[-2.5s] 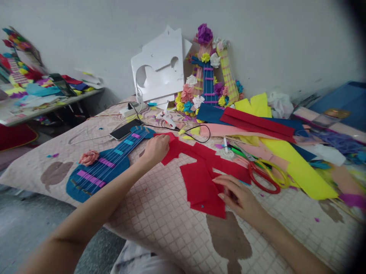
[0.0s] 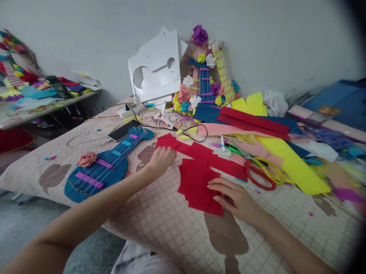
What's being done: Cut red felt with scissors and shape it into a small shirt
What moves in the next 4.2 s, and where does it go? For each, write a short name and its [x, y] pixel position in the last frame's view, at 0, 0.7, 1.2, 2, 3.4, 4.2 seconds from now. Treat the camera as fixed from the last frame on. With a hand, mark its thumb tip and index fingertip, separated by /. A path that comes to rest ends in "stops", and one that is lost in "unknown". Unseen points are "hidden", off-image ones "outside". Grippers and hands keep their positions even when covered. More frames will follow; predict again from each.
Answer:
red felt square: [166, 144] [195, 175] [197, 182] hidden hidden hidden
left hand: [166, 158]/[170, 157] [200, 199]/[198, 194] [196, 178]/[194, 180] [209, 160]/[209, 156] [204, 156]/[204, 144] [209, 152]/[210, 148]
right hand: [217, 197]/[207, 188] [217, 197]/[207, 189] [215, 205]/[206, 201] stops

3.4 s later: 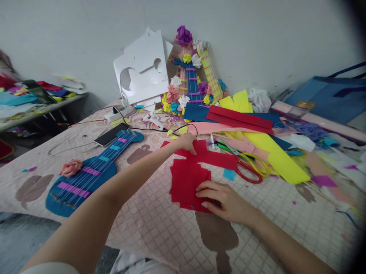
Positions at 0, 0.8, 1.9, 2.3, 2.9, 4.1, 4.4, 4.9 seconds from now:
stack of red felt squares: [189, 184] [189, 184] [189, 184] [189, 184] [190, 185] [158, 135] [178, 141] [193, 183]
long red felt strip: [202, 155] [203, 156] [186, 144] stops
left hand: [195, 155]/[195, 143] [199, 150]/[200, 147] [187, 155]/[187, 152] [180, 171]/[182, 169] [184, 208]/[193, 196] [151, 133]/[147, 133] [166, 151]/[167, 149] [184, 170]/[186, 165]
right hand: [204, 203]/[197, 200] [204, 203]/[196, 200] [205, 200]/[198, 193] [209, 200]/[199, 199] [207, 210]/[200, 204] [214, 174]/[209, 168] [217, 170]/[214, 161] [212, 178]/[206, 173]

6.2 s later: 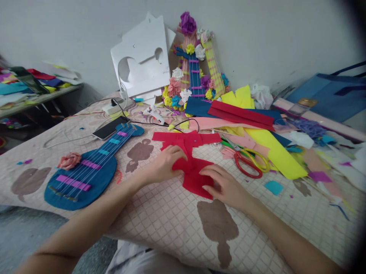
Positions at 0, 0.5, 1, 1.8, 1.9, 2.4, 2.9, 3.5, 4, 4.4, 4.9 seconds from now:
red felt square: [197, 177] [200, 177] [200, 177] [200, 177] [201, 177] [201, 175] [201, 175] [199, 180] [200, 180] [184, 132] [176, 150]
small light blue scrap: [274, 187] [274, 187] [268, 172] [203, 129] stops
left hand: [182, 169]/[186, 163] [183, 174]/[194, 172] [184, 181]/[193, 183] [188, 183]/[191, 186] [189, 181]/[193, 184] [187, 177]/[191, 176] [190, 178]/[191, 178] [187, 191]/[187, 195] [189, 187]/[191, 189] [172, 142]/[175, 142] [168, 164]/[172, 166]
right hand: [206, 186]/[200, 176] [248, 171]/[247, 168] [259, 170]/[261, 170] [212, 139]/[211, 138] [213, 161]/[210, 156] [216, 192]/[208, 183] [211, 203]/[205, 186] [212, 190]/[210, 195] [215, 188]/[210, 191] [201, 142]/[196, 142] [186, 155]/[182, 159]

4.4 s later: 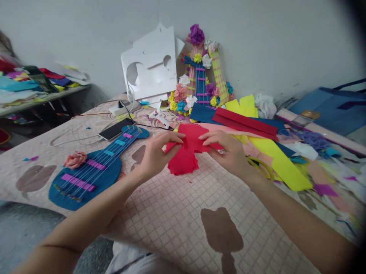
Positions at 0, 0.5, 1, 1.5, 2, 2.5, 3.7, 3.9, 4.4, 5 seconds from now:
red felt square: [193, 138] [181, 154] [185, 155] [205, 179] [208, 181] stops
left hand: [180, 147]/[183, 147] [173, 169]/[177, 171] [177, 174]/[183, 163] [187, 190]/[197, 173] [195, 188]/[200, 191] [204, 189]/[204, 191] [203, 190]/[206, 189] [202, 190]/[205, 189] [202, 190]/[204, 187] [203, 190]/[204, 186]
right hand: [208, 148]/[204, 149] [190, 161]/[186, 164] [197, 159]/[193, 160] [221, 194]/[213, 194] [224, 195]/[219, 199] [217, 193]/[219, 196] [213, 192]/[215, 194] stops

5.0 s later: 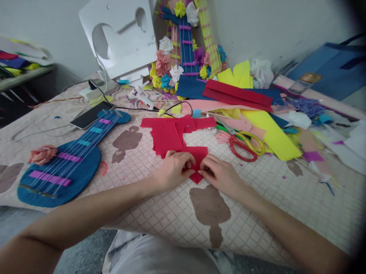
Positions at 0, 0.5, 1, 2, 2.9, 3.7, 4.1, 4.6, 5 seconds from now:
left hand: [191, 170]/[192, 167] [192, 170]/[193, 171] [194, 177]/[192, 171] [188, 171]/[188, 165] [193, 177]/[195, 177] [190, 172]/[191, 170] stops
right hand: [203, 170]/[203, 172] [203, 170]/[203, 170] [202, 170]/[201, 170] [194, 177]/[201, 170] [203, 171]/[204, 173] [204, 171]/[204, 173] [203, 171]/[204, 173] [204, 171]/[203, 172] [201, 180]/[202, 173]

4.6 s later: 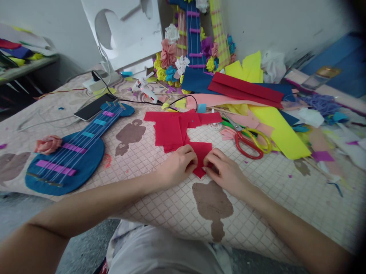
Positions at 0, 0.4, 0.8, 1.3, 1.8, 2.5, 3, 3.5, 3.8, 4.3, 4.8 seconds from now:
left hand: [194, 165]/[195, 167] [194, 171]/[195, 168] [194, 171]/[195, 168] [195, 167]/[198, 168] [199, 171]/[201, 171] [197, 171]/[200, 168] [195, 171]/[197, 167] [178, 156]/[179, 156] [192, 166]/[194, 168] [194, 167]/[196, 170] [204, 186]/[202, 182]
right hand: [207, 166]/[206, 167] [204, 176]/[205, 169] [202, 171]/[205, 168] [201, 174]/[204, 167] [201, 173]/[204, 167] [214, 161]/[218, 161] [201, 177]/[203, 174] [201, 177]/[203, 175] [199, 171]/[201, 172] [212, 155]/[215, 154] [206, 146]/[208, 140]

